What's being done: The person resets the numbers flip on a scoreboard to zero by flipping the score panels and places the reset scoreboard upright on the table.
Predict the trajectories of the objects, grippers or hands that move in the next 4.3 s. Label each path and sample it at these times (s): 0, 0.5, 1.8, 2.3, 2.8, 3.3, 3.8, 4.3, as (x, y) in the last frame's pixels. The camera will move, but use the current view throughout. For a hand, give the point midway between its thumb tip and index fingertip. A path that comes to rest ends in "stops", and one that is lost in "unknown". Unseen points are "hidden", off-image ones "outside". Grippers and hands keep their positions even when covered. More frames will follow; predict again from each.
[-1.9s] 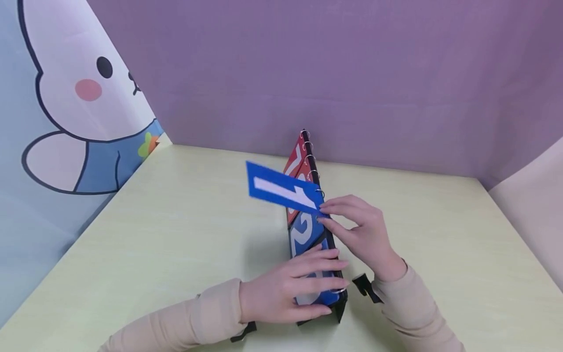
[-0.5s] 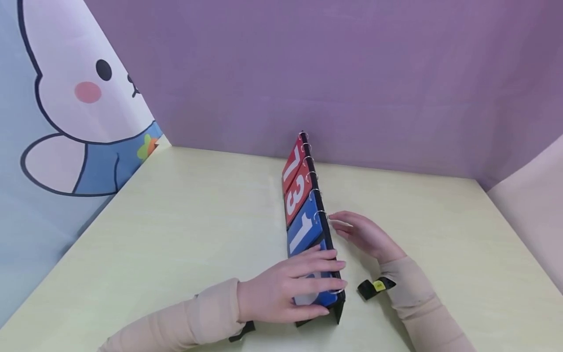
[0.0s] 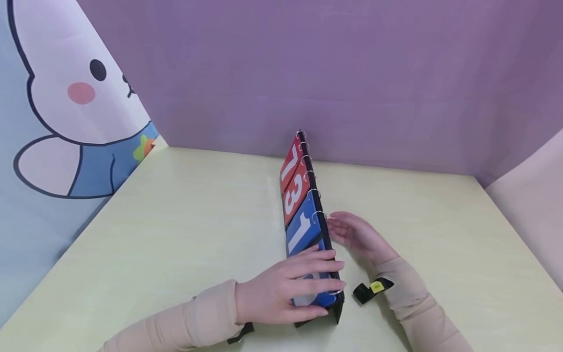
blue number card (1/0): hidden (337, 223) (342, 223) (351, 215) (360, 205) (366, 192) (350, 176) hidden
right hand: (333, 217) (346, 212) (349, 222) unknown

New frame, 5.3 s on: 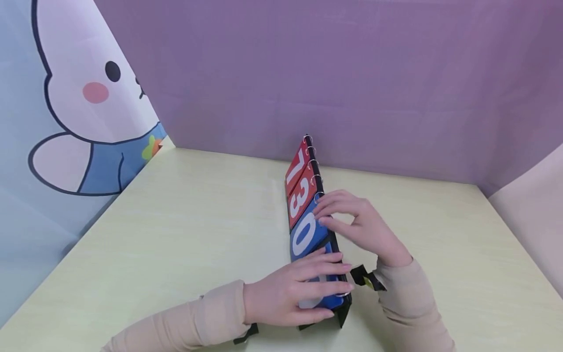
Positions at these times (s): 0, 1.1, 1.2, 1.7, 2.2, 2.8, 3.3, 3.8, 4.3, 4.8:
red number card (3/2): hidden (336, 188) (340, 188) (345, 188) (355, 170) (349, 150) (334, 139) (273, 179) (294, 203) (293, 202)
right hand: (319, 217) (350, 196) (354, 195) (363, 188) (368, 166) (331, 164) (314, 171) (300, 183) (293, 191) (299, 179)

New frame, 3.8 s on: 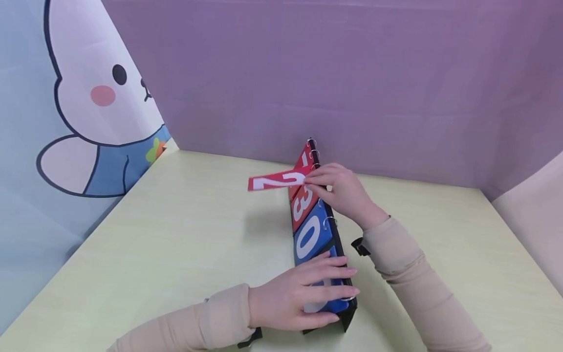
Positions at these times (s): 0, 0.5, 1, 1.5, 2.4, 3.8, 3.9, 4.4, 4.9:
red number card (3/2): (277, 181) (298, 205) (298, 204) (305, 200) stops
red number card (2/1): hidden hidden hidden hidden (333, 194) (343, 200) (346, 198) (362, 168) (359, 157)
right hand: (305, 185) (298, 193) (304, 181) (325, 167) (345, 200) (352, 197) (357, 193) (382, 158) (349, 164)

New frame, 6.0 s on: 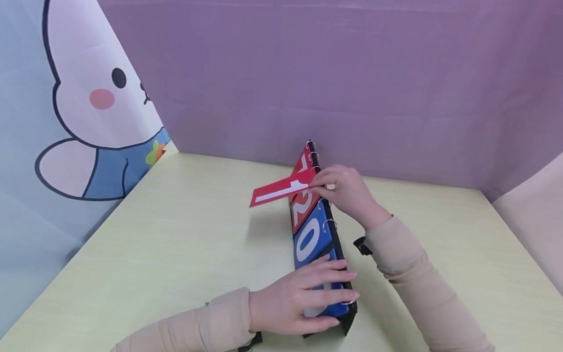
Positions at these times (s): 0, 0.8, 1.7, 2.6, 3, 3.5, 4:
red number card (2/1): (281, 190) (303, 203) stops
red number card (1/0): hidden hidden hidden (337, 198) (339, 197) (344, 191) (352, 178)
right hand: (308, 189) (309, 186) (332, 202) (347, 202) (346, 201) (357, 191) (375, 170)

